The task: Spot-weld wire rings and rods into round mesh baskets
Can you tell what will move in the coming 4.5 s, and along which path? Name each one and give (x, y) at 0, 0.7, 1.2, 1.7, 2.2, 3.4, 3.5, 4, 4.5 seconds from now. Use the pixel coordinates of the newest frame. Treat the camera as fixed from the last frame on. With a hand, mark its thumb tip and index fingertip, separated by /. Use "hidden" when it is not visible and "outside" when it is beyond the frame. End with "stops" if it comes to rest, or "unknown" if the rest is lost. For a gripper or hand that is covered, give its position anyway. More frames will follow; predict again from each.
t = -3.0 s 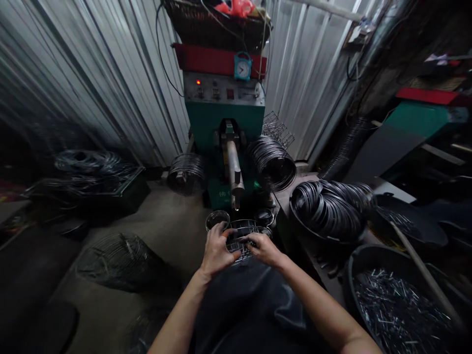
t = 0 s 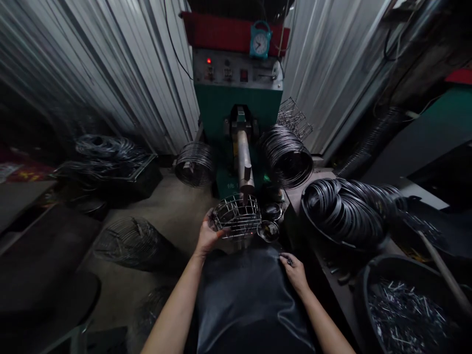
round wire mesh basket: (236, 216) (247, 239) (251, 240) (248, 239) (245, 229) (244, 212) (245, 211) (243, 210) hidden
left hand: (228, 227)/(214, 209) (241, 252)/(238, 223) (244, 251)/(242, 220) (242, 250)/(240, 219) (237, 237)/(236, 209) (240, 215)/(235, 193) (240, 212)/(235, 191) (239, 209)/(234, 189) unknown
right hand: (280, 257)/(279, 257) (253, 247)/(249, 244) (255, 252)/(247, 248) (253, 252)/(246, 247) (251, 241)/(242, 236) (277, 237)/(273, 236) (281, 252)/(282, 245) (294, 249)/(295, 250) (292, 247)/(292, 248)

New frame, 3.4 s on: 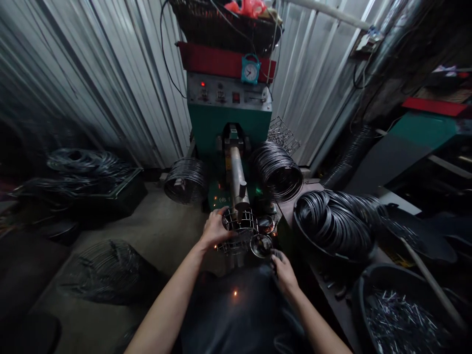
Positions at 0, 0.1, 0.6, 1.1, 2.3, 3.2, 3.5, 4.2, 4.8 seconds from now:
round wire mesh basket: (238, 228) (239, 227) (237, 226) hidden (239, 255) (244, 261) (240, 259) (238, 245) (237, 234)
right hand: (272, 253)/(268, 252) (277, 269)/(277, 261) (289, 264)/(290, 265) (288, 263)/(288, 264) (250, 258)/(246, 251) (250, 272)/(242, 267) (246, 271)/(240, 265) (242, 255)/(236, 252) (242, 236)/(236, 233)

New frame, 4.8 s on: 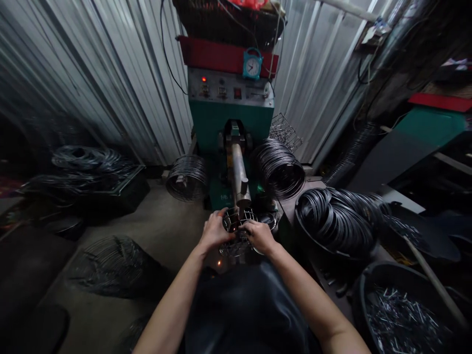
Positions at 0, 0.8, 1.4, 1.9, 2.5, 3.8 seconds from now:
round wire mesh basket: (238, 232) (238, 223) (230, 222) (231, 243) (237, 246) (241, 245)
small metal rod pieces: hidden hidden (280, 265) (281, 269) (276, 274) hidden
left hand: (234, 237)/(228, 211) (233, 226)/(222, 204) (228, 236)/(210, 217) (221, 255)/(210, 232) (233, 264)/(225, 232) (235, 252)/(230, 223)
right hand: (244, 234)/(238, 231) (279, 262)/(279, 260) (281, 258)/(281, 256) (284, 262)/(282, 260) (272, 280)/(268, 272) (248, 254)/(238, 251)

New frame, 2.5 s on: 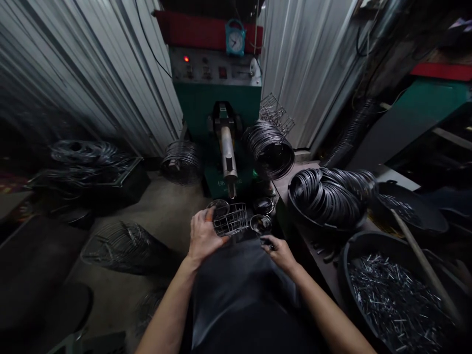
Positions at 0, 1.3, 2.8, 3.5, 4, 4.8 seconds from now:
round wire mesh basket: (229, 219) (234, 219) (230, 202) (227, 203) (226, 202) hidden
left hand: (226, 234)/(217, 208) (228, 226)/(223, 201) (228, 201)/(217, 185) (209, 204)/(200, 193) (221, 182)/(217, 190) (208, 218)/(213, 218)
right hand: (263, 247)/(259, 241) (240, 227)/(231, 224) (262, 230)/(265, 233) (269, 237)/(269, 237) (236, 180)/(236, 183) (237, 187)/(241, 192)

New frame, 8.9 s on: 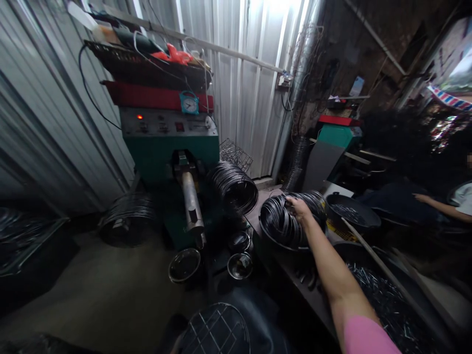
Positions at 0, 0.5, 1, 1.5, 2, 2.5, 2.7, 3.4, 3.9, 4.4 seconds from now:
round wire grid basket frame: (215, 332) (215, 332) (215, 332) (215, 332) (215, 332) (215, 332) (215, 332) (217, 338) (219, 351) (218, 351)
thick wire ring: hidden hidden hidden (254, 188) (254, 172) (247, 280) (263, 280) (215, 353) stops
right hand: (285, 197)/(287, 203) (242, 214)/(245, 223) (249, 213)/(252, 220) (259, 185)/(258, 187) (253, 192)/(250, 186) (257, 266)/(256, 265) (265, 266)/(262, 264) (235, 303)/(236, 303) (241, 312)/(239, 304) (240, 313)/(234, 305)

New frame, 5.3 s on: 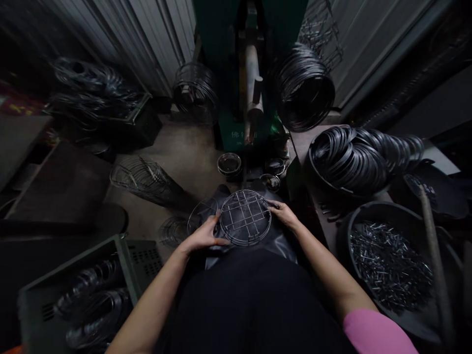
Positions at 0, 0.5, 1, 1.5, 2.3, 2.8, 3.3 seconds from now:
thin wire ring: (206, 222) (203, 219) (206, 221) (210, 224) (205, 220) (187, 207) (234, 187)
left hand: (228, 240)/(223, 211) (238, 241)/(222, 211) (219, 214)/(218, 205) (224, 218)/(223, 207) (225, 233)/(224, 210) (197, 204)/(189, 193) (207, 189)/(209, 184)
right hand: (267, 208)/(264, 200) (267, 209)/(264, 201) (273, 210)/(269, 206) (268, 206)/(264, 200) (266, 210)/(262, 201) (278, 199)/(275, 195) (255, 200)/(249, 199)

